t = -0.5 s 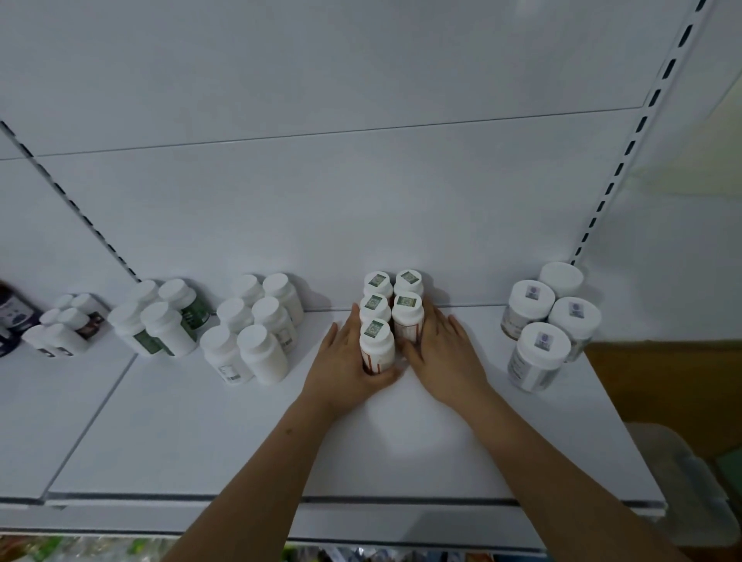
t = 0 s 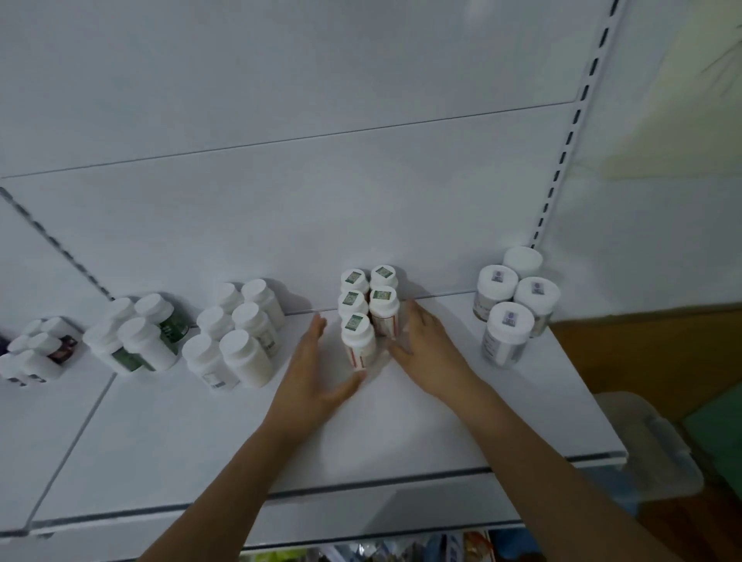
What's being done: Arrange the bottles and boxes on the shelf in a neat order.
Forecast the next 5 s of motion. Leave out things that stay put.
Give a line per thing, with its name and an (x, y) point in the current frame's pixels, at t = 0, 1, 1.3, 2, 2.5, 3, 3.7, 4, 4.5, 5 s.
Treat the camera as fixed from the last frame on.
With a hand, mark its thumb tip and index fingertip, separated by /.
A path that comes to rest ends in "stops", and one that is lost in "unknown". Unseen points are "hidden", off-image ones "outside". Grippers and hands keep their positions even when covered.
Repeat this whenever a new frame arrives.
cluster of four wide white jars: (515, 301) (514, 302) (513, 296) (507, 294) (501, 304) (499, 292) (502, 291) (516, 291) stops
left hand: (363, 373)/(322, 314) (534, 356)/(486, 298) (517, 341)/(487, 284) (526, 332)/(492, 268) (528, 344)/(463, 276) (508, 332)/(479, 277) (518, 323)/(468, 277) (482, 347)/(461, 295) (380, 353)/(333, 310) (385, 352)/(360, 298)
right hand: (388, 338)/(406, 300) (537, 282)/(546, 269) (539, 285)/(532, 277) (562, 254)/(527, 258) (552, 287)/(530, 283) (514, 320)/(527, 267) (519, 323)/(523, 279) (528, 307)/(572, 255) (382, 323)/(406, 277) (379, 330)/(382, 279)

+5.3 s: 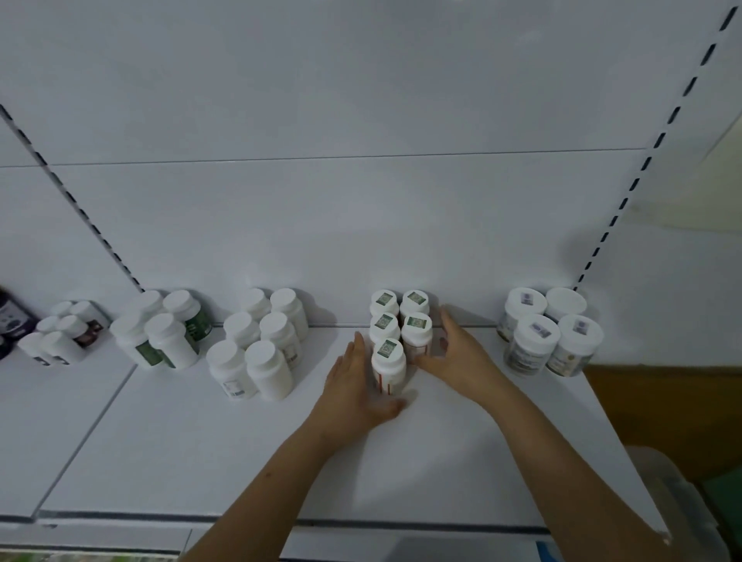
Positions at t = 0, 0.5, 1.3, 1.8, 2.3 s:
left hand: (410, 396)/(369, 331) (226, 408)/(194, 374) (166, 380)/(162, 354) (145, 356)/(141, 320) (2, 360)/outside
right hand: (406, 353)/(430, 304) (259, 358)/(282, 307) (252, 301)/(279, 268) (159, 337)/(196, 315) (4, 350)/(23, 313)

